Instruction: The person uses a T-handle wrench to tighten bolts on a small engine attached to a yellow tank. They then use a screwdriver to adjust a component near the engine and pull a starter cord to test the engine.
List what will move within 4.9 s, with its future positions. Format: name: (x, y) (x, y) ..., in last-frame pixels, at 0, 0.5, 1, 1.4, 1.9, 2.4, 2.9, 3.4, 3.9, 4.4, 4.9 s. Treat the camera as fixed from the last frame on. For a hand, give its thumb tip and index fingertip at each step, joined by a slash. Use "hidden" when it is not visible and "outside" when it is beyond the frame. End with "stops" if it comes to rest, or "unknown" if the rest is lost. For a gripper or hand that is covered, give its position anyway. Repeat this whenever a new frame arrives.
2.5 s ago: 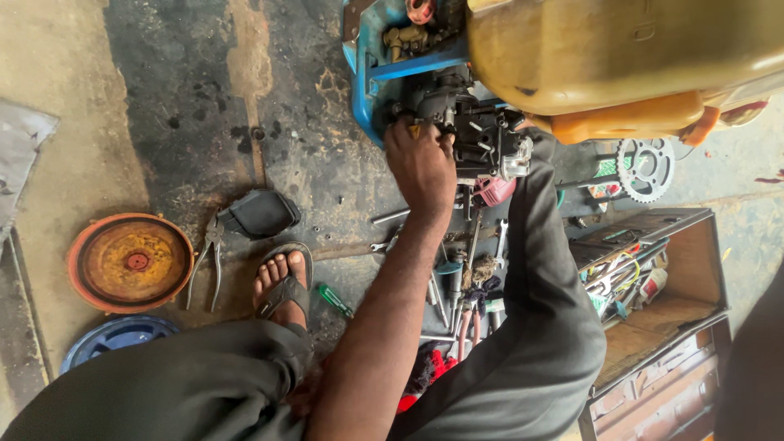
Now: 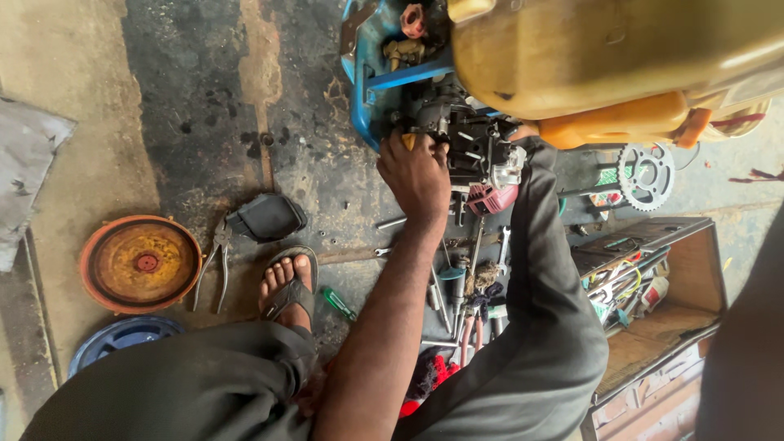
left hand: (443, 145)/(427, 144) (431, 150)/(417, 150) (416, 152)/(401, 155) (410, 153)/(393, 147) (400, 153)/(390, 154) (380, 154)/(375, 158) (383, 156)/(373, 156) (382, 156)/(371, 148) (377, 158)/(373, 153) stops

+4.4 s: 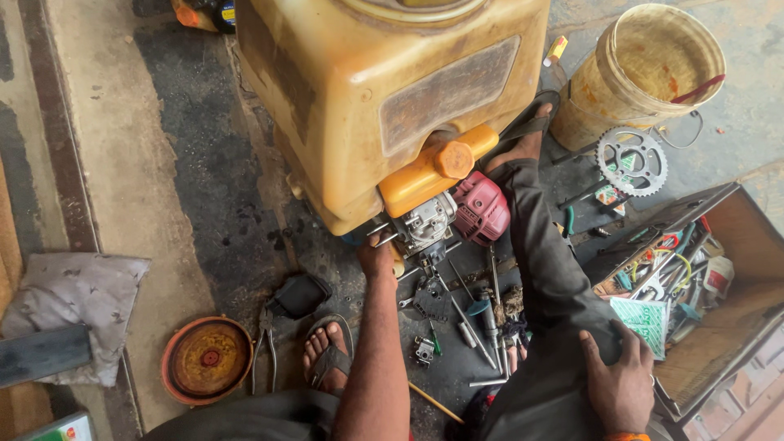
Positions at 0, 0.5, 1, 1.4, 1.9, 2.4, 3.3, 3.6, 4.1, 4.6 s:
screwdriver with blue and black handle: (478, 307) (478, 307) (478, 307) (478, 307) (478, 307) (478, 307) (472, 303) (476, 302) (462, 300) (414, 309)
left hand: (389, 224)/(387, 222) (389, 224)/(388, 221) (388, 222)/(386, 219) (387, 222)/(384, 223) (393, 221)/(384, 218) (393, 220)/(386, 220) (385, 220)/(382, 217) (394, 227)/(387, 226) (359, 233)/(360, 236) (275, 204)/(245, 199)
right hand: (584, 334)/(619, 321) (583, 333)/(618, 320) (582, 335)/(617, 322) (584, 336)/(619, 322) (588, 336)/(622, 323) (590, 337)/(624, 324) (472, 308)/(485, 292) (471, 302)/(480, 293) (458, 292)/(463, 292) (414, 284)/(412, 293)

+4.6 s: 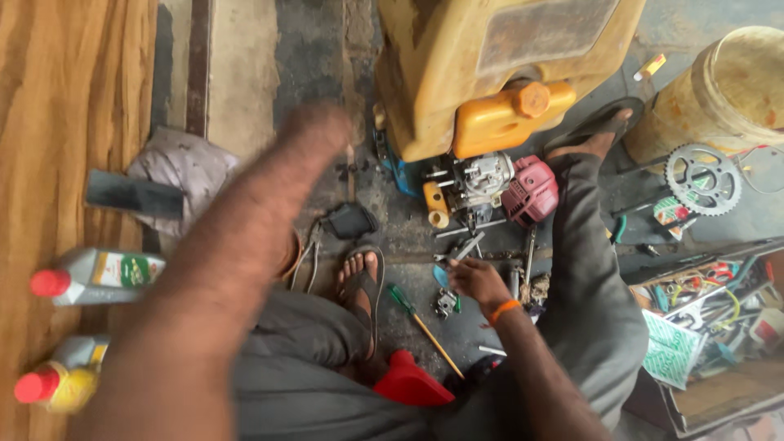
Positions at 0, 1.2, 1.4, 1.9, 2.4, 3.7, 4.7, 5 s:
screwdriver with blue and black handle: (445, 273) (416, 241) (410, 235) (396, 226) (391, 224) (392, 224) (407, 226) (415, 230)
left hand: (350, 144)/(327, 134) (411, 235)/(409, 247) (409, 229)/(407, 239) (397, 213)/(399, 218) (394, 221)/(396, 213) (382, 212)/(395, 238) (403, 213)/(409, 236) (423, 233)/(418, 233)
right hand: (449, 255)/(445, 264) (433, 232)/(426, 234) (431, 229)/(425, 230) (428, 213)/(420, 219) (430, 218)/(419, 217) (433, 215)/(427, 215) (448, 219)/(441, 220) (459, 227)/(454, 225)

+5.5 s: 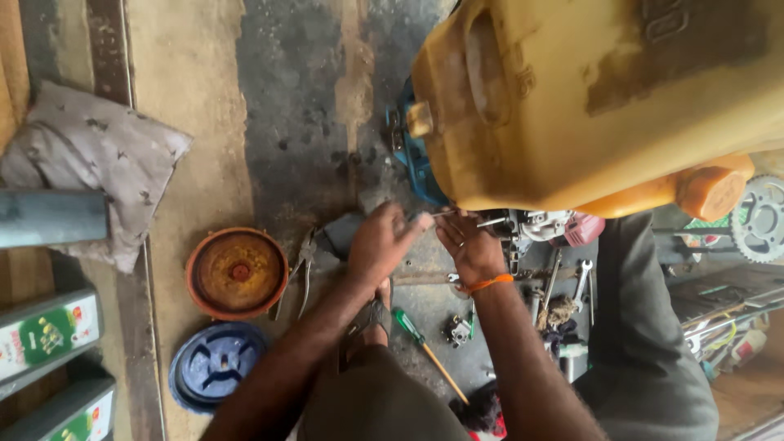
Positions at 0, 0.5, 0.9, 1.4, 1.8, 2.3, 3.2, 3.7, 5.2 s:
screwdriver with blue and black handle: (410, 220) (413, 216) (415, 216) (416, 217) (409, 212) (412, 213) (408, 216) (389, 211) (375, 174)
left hand: (421, 219)/(405, 224) (424, 222)/(418, 226) (416, 223)/(412, 212) (415, 206)/(417, 230) (422, 223)/(411, 217) (420, 223)/(408, 207) (413, 211)/(408, 221) (402, 212)/(389, 206) (378, 168)/(377, 176)
right hand: (465, 210)/(460, 208) (463, 211)/(457, 206) (464, 210)/(456, 204) (460, 208)/(457, 205) (458, 210)/(455, 206) (458, 207)/(456, 206) (453, 209)/(450, 205) (435, 204)/(428, 197) (441, 278)/(431, 275)

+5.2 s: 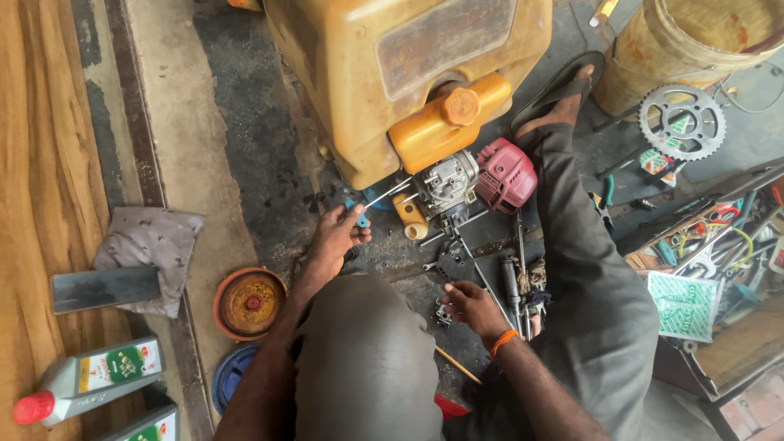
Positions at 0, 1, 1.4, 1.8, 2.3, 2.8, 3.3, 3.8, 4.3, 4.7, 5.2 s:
screwdriver with blue and black handle: (359, 213) (364, 211) (367, 208) (374, 211) (375, 209) (372, 211) (373, 210) stops
left hand: (359, 207)/(362, 215) (363, 205)/(367, 213) (374, 212)/(373, 200) (379, 219)/(367, 198) (358, 198)/(379, 236) (379, 219)/(375, 211) (360, 205)/(379, 239) (380, 217)/(384, 213) (372, 219)/(373, 203) (374, 214)/(382, 221) (380, 219)/(367, 205)
right hand: (452, 289)/(446, 291) (451, 287)/(448, 287) (426, 242)/(421, 247) (398, 203)/(394, 208) (392, 200)/(386, 203) (395, 200)/(388, 204) (397, 197)/(393, 201) (400, 199)/(394, 200) (402, 198)/(397, 199) (405, 200)/(400, 198) (407, 196)/(405, 201)

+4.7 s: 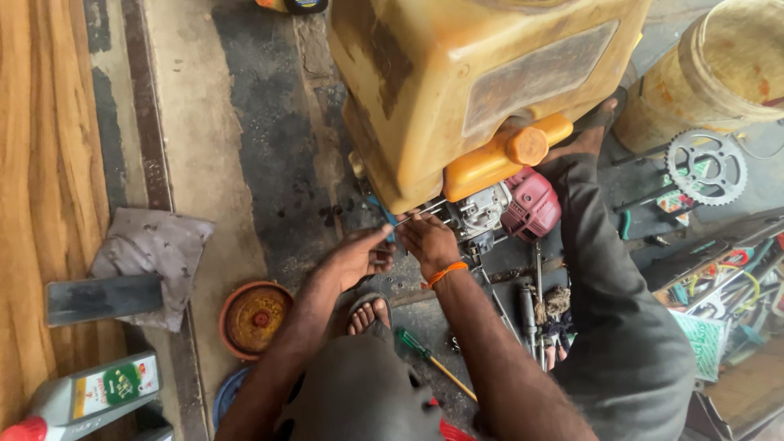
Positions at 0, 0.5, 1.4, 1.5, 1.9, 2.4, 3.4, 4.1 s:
screwdriver with blue and black handle: (390, 229) (389, 224) (388, 222) (389, 223) (374, 232) (393, 274) (378, 242) (383, 246)
left hand: (385, 229)/(391, 235) (393, 235)/(378, 218) (391, 233)/(385, 224) (386, 234)/(384, 221) (380, 247)/(366, 227) (308, 226)/(296, 208) (387, 241)/(387, 245) (372, 233)/(388, 258)
right hand: (416, 216)/(411, 213) (419, 212)/(416, 216) (426, 210)/(421, 208) (427, 210)/(422, 207) (420, 221)/(414, 220) (422, 241)/(420, 241) (422, 223)/(416, 223) (426, 224)/(419, 228)

